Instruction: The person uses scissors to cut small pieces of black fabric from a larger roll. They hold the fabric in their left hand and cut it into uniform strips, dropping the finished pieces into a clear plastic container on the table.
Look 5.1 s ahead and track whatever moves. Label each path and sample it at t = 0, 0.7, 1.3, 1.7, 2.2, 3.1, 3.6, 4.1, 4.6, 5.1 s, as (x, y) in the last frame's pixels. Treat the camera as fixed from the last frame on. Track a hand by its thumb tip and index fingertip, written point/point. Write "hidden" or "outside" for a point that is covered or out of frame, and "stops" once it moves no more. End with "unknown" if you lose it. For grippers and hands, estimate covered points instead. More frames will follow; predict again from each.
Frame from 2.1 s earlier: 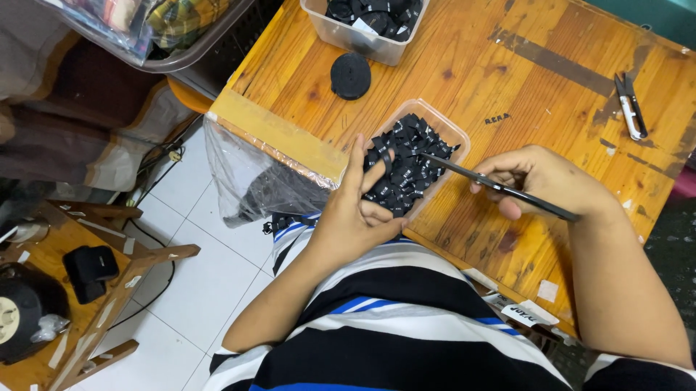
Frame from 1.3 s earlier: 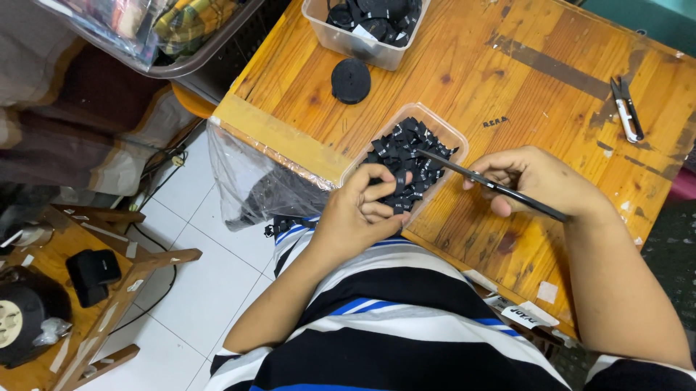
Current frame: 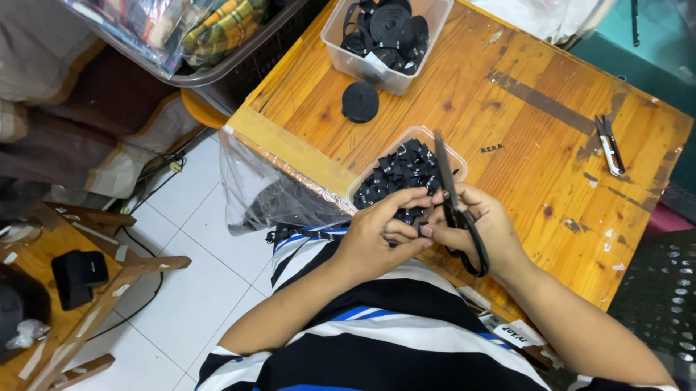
large black scissors: (456, 209) (480, 186) (476, 184) (476, 189) (453, 223) (435, 254) (435, 262) (433, 254) stops
black fabric strip: (421, 222) (432, 213) (420, 218) (422, 219) (366, 201) (379, 203) (389, 217) (389, 213) (384, 210) (384, 206)
left hand: (428, 244)/(425, 191) (445, 286)/(430, 184) (422, 239)/(423, 211) (418, 232)/(418, 219) (374, 196)/(379, 190) (376, 206)/(383, 209) (386, 213)/(392, 219) (386, 208)/(389, 213) (385, 204)/(390, 212) (383, 204)/(389, 211)
right hand: (420, 233)/(429, 199) (447, 209)/(461, 179) (442, 203)/(455, 179) (439, 208)/(454, 183) (429, 263)/(421, 191) (452, 290)/(419, 245) (441, 295)/(415, 246) (439, 280)/(417, 244) (435, 277)/(412, 247) (433, 274)/(411, 250)

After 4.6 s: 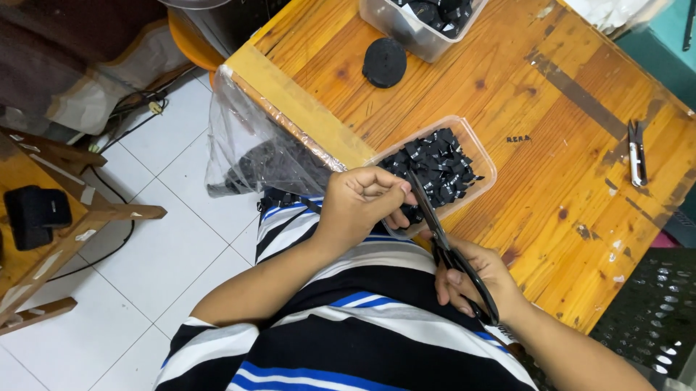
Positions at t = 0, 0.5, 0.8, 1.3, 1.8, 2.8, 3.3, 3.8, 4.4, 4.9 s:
large black scissors: (444, 243) (443, 242) (442, 242) (480, 228) (501, 208) (497, 226) (461, 245) (455, 244) stops
black fabric strip: (406, 193) (406, 188) (405, 189) (416, 219) (449, 236) (425, 190) (412, 177) (413, 184) stops
left hand: (408, 186)/(412, 196) (405, 186)/(410, 195) (407, 185)/(412, 194) (420, 203)/(428, 208) (445, 236)/(444, 240) (419, 196)/(425, 196) (407, 177)/(414, 183) (414, 186)/(421, 200) stops
right hand: (448, 273)/(423, 236) (445, 269)/(421, 238) (443, 268)/(421, 239) (474, 284)/(460, 212) (454, 243)/(479, 195) (527, 291)/(469, 223) (508, 313)/(438, 250) (511, 302)/(432, 246) (489, 287)/(431, 244) (463, 270)/(432, 250)

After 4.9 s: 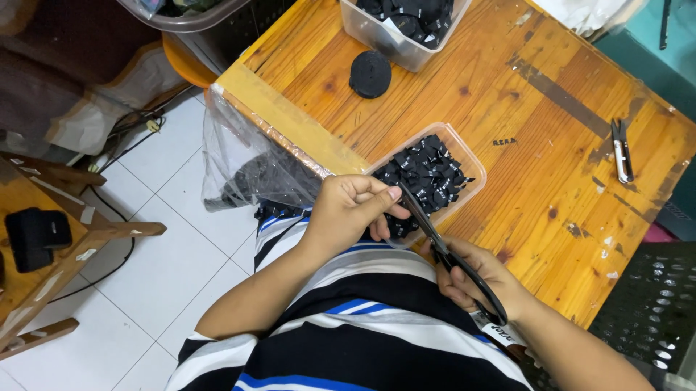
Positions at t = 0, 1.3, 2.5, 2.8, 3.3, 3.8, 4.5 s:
large black scissors: (442, 248) (440, 249) (470, 244) (452, 255) stops
black fabric strip: (398, 190) (399, 193) (410, 192) (409, 189) (406, 191) (409, 199) (411, 201)
left hand: (400, 189)/(403, 207) (401, 190)/(402, 202) (404, 197)/(411, 191) (402, 192)/(406, 189) (402, 194)/(407, 194) (407, 201)/(412, 201) (407, 205)/(413, 207)
right hand: (452, 272)/(423, 253) (440, 267)/(422, 257) (502, 299)/(439, 253) (500, 319)/(428, 275) (510, 298)/(430, 275) (483, 297)/(426, 265) (463, 276)/(431, 280)

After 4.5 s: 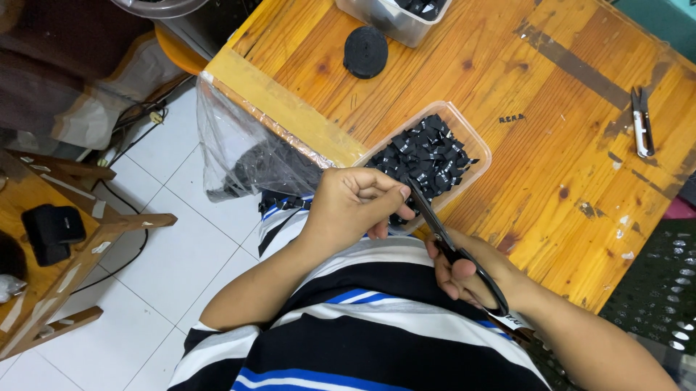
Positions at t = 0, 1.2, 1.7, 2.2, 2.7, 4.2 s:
large black scissors: (448, 242) (516, 200) (525, 190) (473, 235) (454, 237) (478, 225)
black fabric strip: (408, 190) (444, 227) (450, 220) (410, 177) (406, 180) (415, 194)
left hand: (404, 194)/(410, 196) (446, 229)/(445, 242) (436, 228)/(445, 228) (405, 182)/(410, 176) (399, 182)/(406, 183) (412, 190)/(421, 194)
right hand: (463, 268)/(432, 270) (445, 230)/(484, 203) (465, 215)/(495, 190) (512, 285)/(443, 240) (471, 262)/(440, 265) (459, 249)/(448, 219)

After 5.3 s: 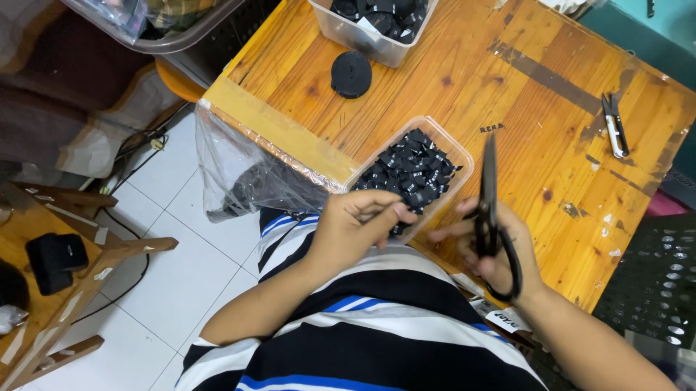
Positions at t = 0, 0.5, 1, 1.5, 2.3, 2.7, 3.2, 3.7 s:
large black scissors: (489, 215) (446, 242) stops
black fabric strip: (403, 211) (389, 188) (392, 192) (394, 195) (398, 199) stops
left hand: (401, 209)/(409, 203) (381, 186)/(395, 186) (386, 193)/(399, 193) (393, 195)/(405, 196) (398, 198)/(407, 200) (399, 197)/(407, 203) stops
right hand: (481, 266)/(460, 209) (431, 286)/(424, 231) (453, 267)/(423, 239) (453, 269)/(421, 239) (447, 256)/(424, 249) (442, 257)/(423, 248) (440, 255)/(424, 250) (440, 257)/(426, 258)

